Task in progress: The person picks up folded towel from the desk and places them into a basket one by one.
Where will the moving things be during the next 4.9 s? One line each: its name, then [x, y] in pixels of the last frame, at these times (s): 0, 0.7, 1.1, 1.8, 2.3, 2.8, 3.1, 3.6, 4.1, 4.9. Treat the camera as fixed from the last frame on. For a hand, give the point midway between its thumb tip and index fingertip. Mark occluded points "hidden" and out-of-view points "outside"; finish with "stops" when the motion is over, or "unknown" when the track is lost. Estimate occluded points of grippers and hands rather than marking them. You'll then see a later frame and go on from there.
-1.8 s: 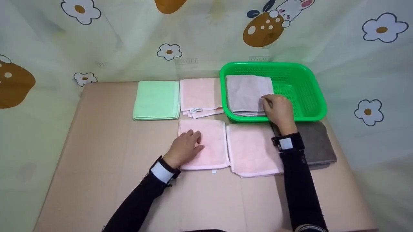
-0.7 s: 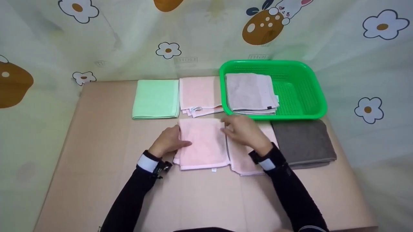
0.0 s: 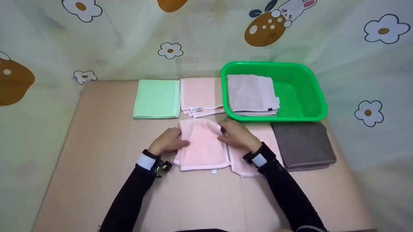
pink folded towel: [203, 144] [202, 145] [200, 131] [206, 119] [225, 105] [251, 93] [256, 91] [256, 90] [254, 92] [249, 94]
left hand: [185, 143] [186, 141] [183, 128] [187, 119] [205, 107] [233, 93] [238, 90] stops
right hand: [216, 136] [214, 134] [214, 120] [225, 107] [248, 93] [273, 88] [278, 85] [272, 86] [265, 92] [259, 99]

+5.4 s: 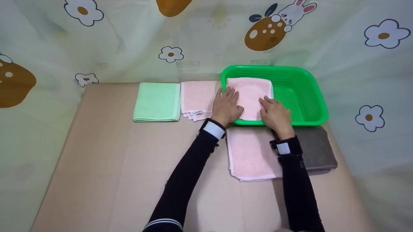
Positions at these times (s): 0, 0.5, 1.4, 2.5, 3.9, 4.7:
pink folded towel with label: [199, 99] [199, 99] [199, 99] [199, 99] [199, 104] [201, 107]
left hand: [237, 100] [237, 101] [236, 107] [232, 117] [202, 107] [206, 117]

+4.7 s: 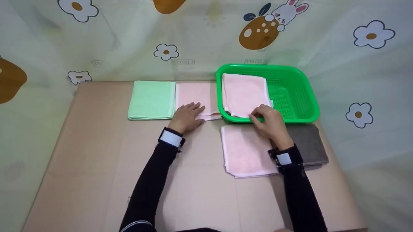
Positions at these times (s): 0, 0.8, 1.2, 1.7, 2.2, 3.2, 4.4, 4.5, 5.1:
pink folded towel with label: [197, 101] [196, 143] [196, 149] [197, 151] [198, 155] [200, 129] [262, 89] [267, 88] [289, 87]
left hand: [202, 115] [200, 161] [199, 169] [177, 139] [180, 145] [185, 126] [241, 87] [246, 86] [266, 85]
right hand: [248, 118] [247, 118] [247, 118] [227, 125] [209, 144] [220, 111] [281, 87] [285, 87] [310, 90]

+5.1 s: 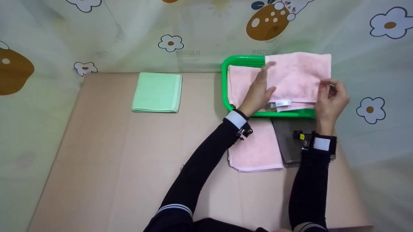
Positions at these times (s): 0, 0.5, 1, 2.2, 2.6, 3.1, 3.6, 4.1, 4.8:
pink folded towel with label: [297, 81] [301, 86] [294, 94] [293, 93] [293, 93] [293, 92] [264, 94] stops
green plastic basket: [276, 86] [276, 86] [276, 86] [276, 86] [276, 86] [276, 86] [275, 87] [275, 87] [255, 86]
left hand: [273, 78] [281, 93] [278, 97] [279, 103] [278, 105] [279, 102] [238, 86] [140, 91] [144, 95]
right hand: [320, 83] [318, 88] [309, 96] [285, 102] [285, 102] [283, 100] [276, 96] [269, 104] [244, 109]

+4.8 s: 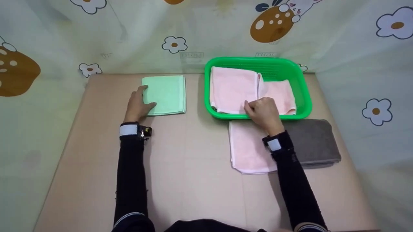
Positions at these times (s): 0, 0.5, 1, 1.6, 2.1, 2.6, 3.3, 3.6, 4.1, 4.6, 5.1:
mint green folded towel: [164, 95] [166, 97] [167, 102] [169, 137] [178, 141] [209, 145] [209, 144] [210, 145] [209, 145] [210, 145] [210, 138]
green plastic basket: [258, 88] [247, 88] stops
left hand: [148, 97] [155, 101] [158, 108] [158, 143] [167, 147] [198, 150] [199, 151] [199, 151] [199, 151] [199, 152] [197, 146]
right hand: [247, 111] [237, 111] [237, 111] [236, 111] [236, 111] [234, 117] [217, 134] [219, 137] [218, 136] [219, 137] [217, 126]

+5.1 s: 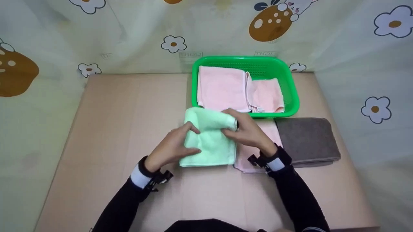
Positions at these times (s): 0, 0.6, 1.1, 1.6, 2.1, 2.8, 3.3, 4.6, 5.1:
mint green folded towel: [209, 137] [213, 114] [220, 92] [240, 86] [269, 84] [268, 91] stops
left hand: [197, 145] [200, 122] [209, 98] [228, 92] [256, 86] [258, 97] [257, 100] [257, 101] [251, 100]
right hand: [216, 125] [232, 100] [232, 95] [255, 87] [284, 85] [281, 91] [277, 97] stops

